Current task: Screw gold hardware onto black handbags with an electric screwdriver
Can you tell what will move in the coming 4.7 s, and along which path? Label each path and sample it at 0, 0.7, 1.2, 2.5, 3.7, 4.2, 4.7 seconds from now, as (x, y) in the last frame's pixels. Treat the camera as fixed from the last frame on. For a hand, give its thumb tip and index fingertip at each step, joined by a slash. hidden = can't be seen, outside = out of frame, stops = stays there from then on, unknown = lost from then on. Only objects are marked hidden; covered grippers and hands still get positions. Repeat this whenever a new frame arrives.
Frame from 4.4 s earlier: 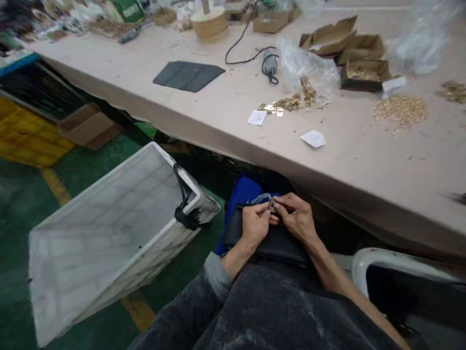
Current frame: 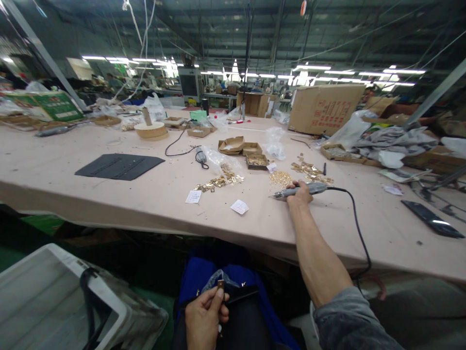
black handbag: (239, 319) (239, 320) (231, 339) (226, 348) hidden hidden (241, 323)
grey electric screwdriver: (301, 191) (301, 190) (307, 193) (235, 272) hidden hidden (344, 189)
right hand: (302, 179)/(302, 184) (298, 180)/(302, 185) (301, 180)/(305, 185) (223, 256)/(227, 260) unknown

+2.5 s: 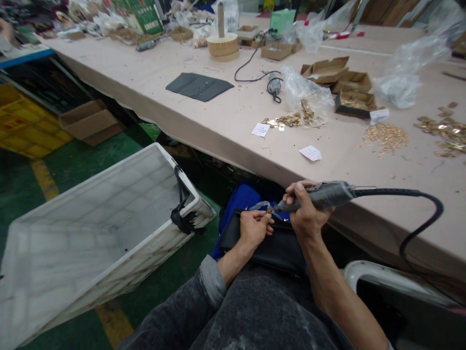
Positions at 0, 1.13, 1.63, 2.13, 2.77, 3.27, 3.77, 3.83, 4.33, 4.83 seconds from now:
black handbag: (268, 245) hidden hidden (282, 239) (284, 230) (285, 230) (287, 230) (287, 230) (289, 232) (291, 233)
grey electric screwdriver: (317, 197) hidden hidden outside outside (464, 159) (460, 157) (459, 157) (463, 159) (464, 161)

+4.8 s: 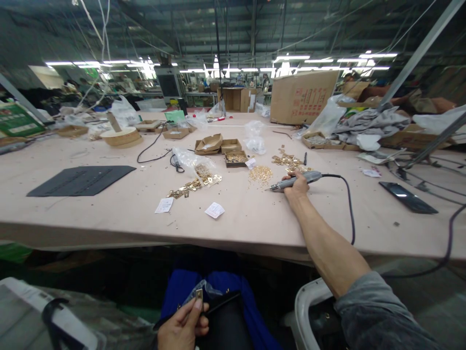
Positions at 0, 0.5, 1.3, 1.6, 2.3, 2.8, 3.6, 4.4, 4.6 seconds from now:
black handbag: (222, 325) (222, 324) (221, 326) (222, 326) (222, 327) (222, 329) (223, 329) (222, 328) outside
grey electric screwdriver: (296, 181) (299, 180) (303, 180) (303, 180) (303, 181) (303, 181) (305, 181) (308, 180) (314, 183)

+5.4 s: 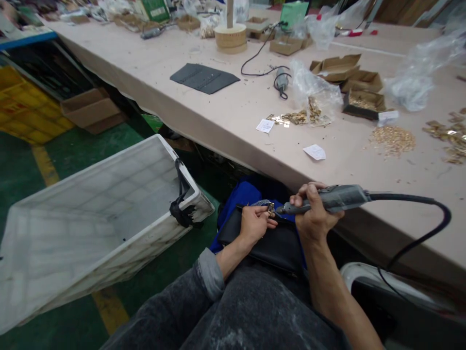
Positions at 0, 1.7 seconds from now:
grey electric screwdriver: (326, 200) (308, 200)
right hand: (311, 185)/(312, 188) (287, 201)/(288, 196)

